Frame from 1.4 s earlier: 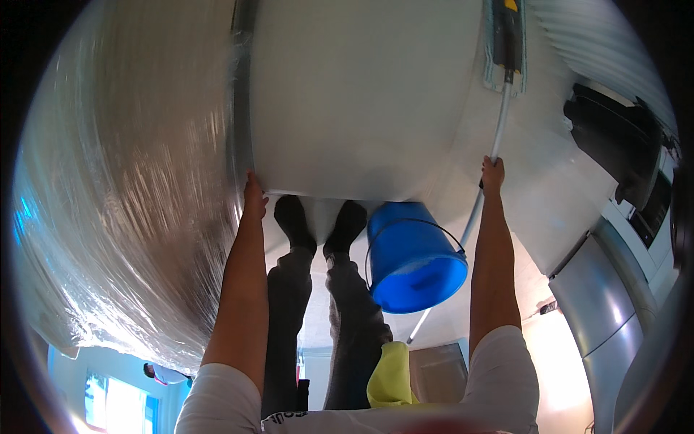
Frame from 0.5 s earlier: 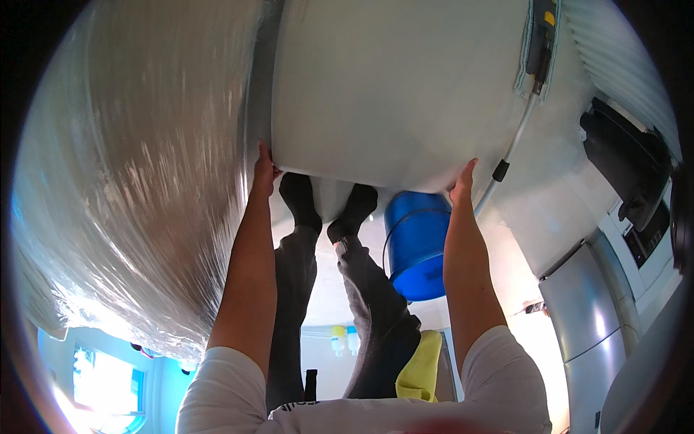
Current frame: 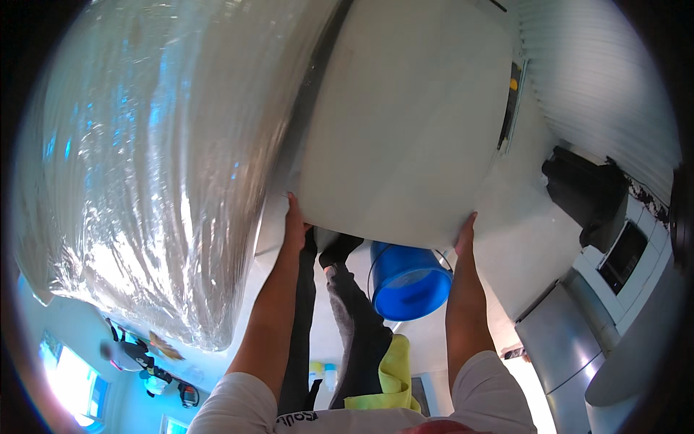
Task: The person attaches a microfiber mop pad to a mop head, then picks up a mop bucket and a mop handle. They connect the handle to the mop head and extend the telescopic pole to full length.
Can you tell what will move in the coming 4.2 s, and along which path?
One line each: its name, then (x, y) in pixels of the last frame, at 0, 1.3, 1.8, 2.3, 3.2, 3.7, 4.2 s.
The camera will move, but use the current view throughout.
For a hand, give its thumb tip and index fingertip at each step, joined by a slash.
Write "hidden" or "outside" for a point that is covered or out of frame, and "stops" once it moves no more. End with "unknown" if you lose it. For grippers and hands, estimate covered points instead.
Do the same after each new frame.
white folding table with black legs: (407, 125) (629, 112) hidden hidden hidden hidden hidden
right hand: (474, 212)/(463, 214) (599, 321)/(594, 299) (602, 316)/(585, 291) unknown

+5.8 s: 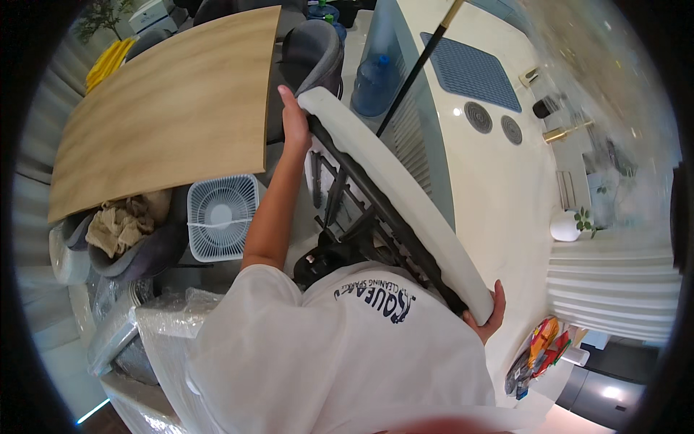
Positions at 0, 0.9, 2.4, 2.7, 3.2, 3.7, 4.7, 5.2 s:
white folding table with black legs: (380, 212) (364, 156) (342, 178) (320, 178) (314, 175) (317, 170) (316, 144) (320, 143)
black and gold floor lamp: (425, 56) (425, 56) (425, 56) (425, 56) (434, 62) (443, 70) (475, 108) (478, 114)
left hand: (275, 90)/(308, 90) (304, 58)/(333, 73) (324, 146)/(330, 155) (318, 166)/(320, 165) (315, 171)/(318, 169) (320, 168)/(322, 167) (309, 131)/(314, 135) (313, 133)/(319, 138)
right hand: (463, 308)/(500, 280) (428, 267)/(456, 240) (421, 226)/(406, 203) (438, 71)/(447, 70) (425, 52)/(423, 63) (439, 58)/(436, 68) (471, 94)/(469, 104) (475, 99)/(469, 108)

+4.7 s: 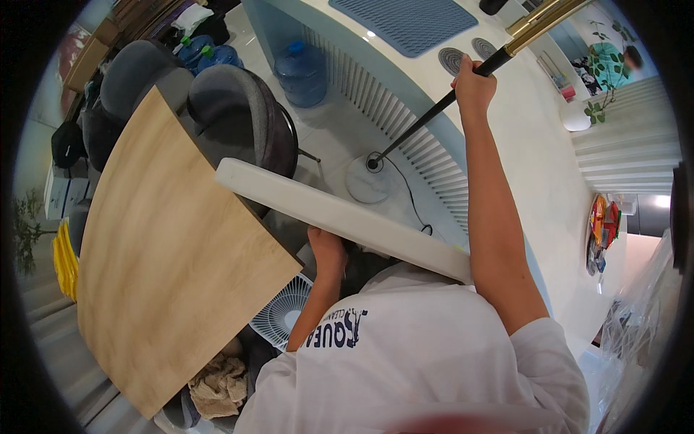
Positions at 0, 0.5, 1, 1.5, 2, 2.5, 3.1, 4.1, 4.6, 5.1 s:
white folding table with black legs: (347, 220) (351, 215) (367, 195) (381, 181) (377, 168) (363, 127) (326, 78) (325, 49) (327, 51) (319, 69)
black and gold floor lamp: (477, 74) (485, 83) (475, 89) stops
left hand: (329, 213)/(335, 211) (334, 211)/(340, 208) (365, 185)/(371, 190) (390, 147)/(392, 156) (395, 141)/(396, 160) (347, 74)/(362, 98) (281, 26)/(298, 38) outside/(298, 12) outside/(302, 12) (369, 57)/(351, 52)
right hand: (462, 56)/(461, 66) (471, 62)/(468, 75) (466, 73)/(466, 81) (458, 79)/(456, 80) (462, 87)/(457, 88) (467, 93)/(462, 98) (469, 100)/(464, 104) (468, 100)/(463, 103) (469, 100)/(465, 103) (475, 88)/(470, 88)

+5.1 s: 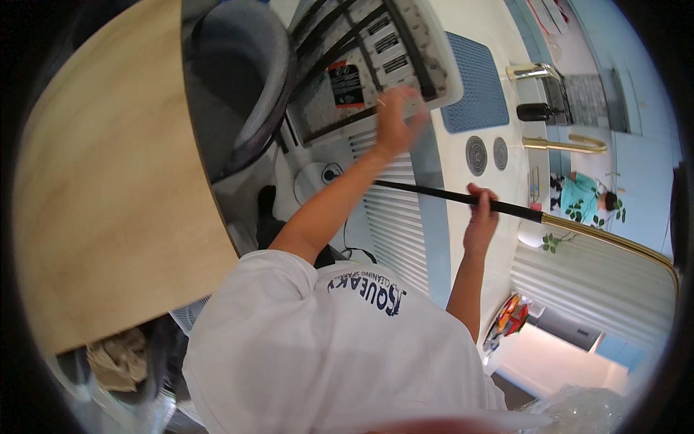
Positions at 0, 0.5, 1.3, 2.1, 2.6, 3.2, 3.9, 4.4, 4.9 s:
black and gold floor lamp: (493, 205) (487, 205) (485, 166) (471, 133) (457, 144) stops
left hand: (426, 112)/(412, 94) (462, 199)/(452, 188) (452, 166)/(439, 158) (435, 142)/(425, 136) (437, 192)/(423, 170) outside outside outside outside
right hand: (489, 195)/(483, 190) (597, 213)/(578, 211) (601, 172)/(572, 171) (515, 150)/(524, 134) (462, 286)/(465, 277) (451, 327)/(457, 325) (455, 323)/(460, 321) (456, 323)/(460, 321) (454, 317)/(459, 316)

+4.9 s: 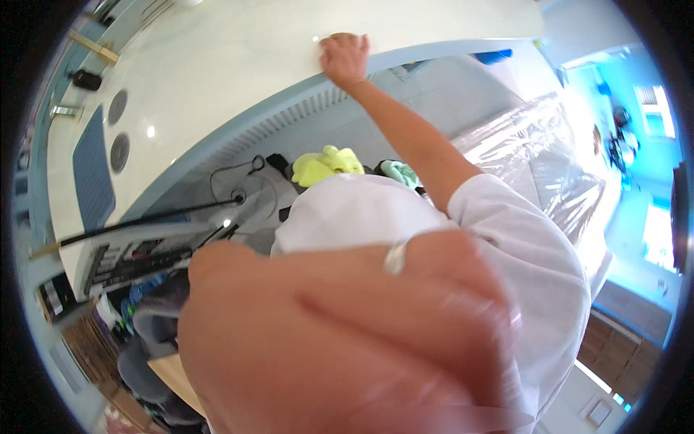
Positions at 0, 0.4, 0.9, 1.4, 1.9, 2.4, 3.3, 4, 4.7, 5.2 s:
flat mop with silver telescopic pole: hidden hidden hidden hidden hidden (539, 11) (539, 11) (539, 11) (477, 15) (484, 9)
left hand: outside outside (601, 42)/(600, 49) outside/(588, 7) (533, 29)/(533, 30) (510, 27)/(505, 23) outside (520, 10)/outside outside (525, 0)/outside
right hand: (325, 55)/(324, 46) (325, 59)/(322, 50) (380, 60)/(374, 47) (470, 60)/(468, 52) (527, 92)/(528, 86) (546, 68)/(548, 66) (533, 77)/(531, 77) (507, 47)/(505, 48) (457, 45)/(454, 45) (465, 43)/(462, 44)

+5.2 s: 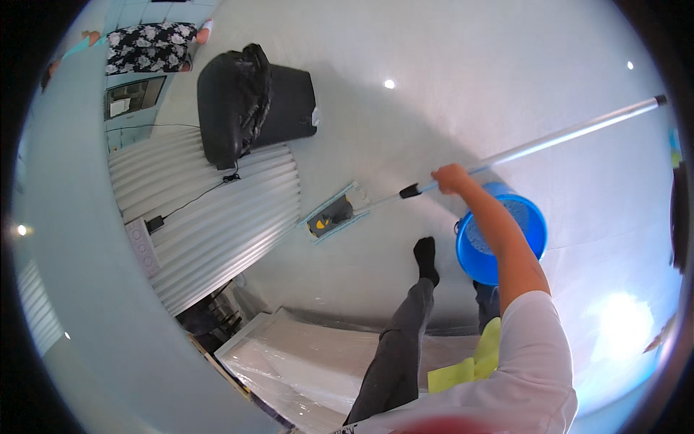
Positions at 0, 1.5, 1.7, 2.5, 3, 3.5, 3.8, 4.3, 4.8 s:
flat mop with silver telescopic pole: (411, 191) outside hidden outside hidden hidden hidden hidden hidden
left hand: (207, 423)/(176, 386) outside outside outside/(341, 426) outside outside outside outside unknown
right hand: (445, 186)/(442, 183) (394, 384)/(394, 371) (359, 408)/(359, 393) outside unknown

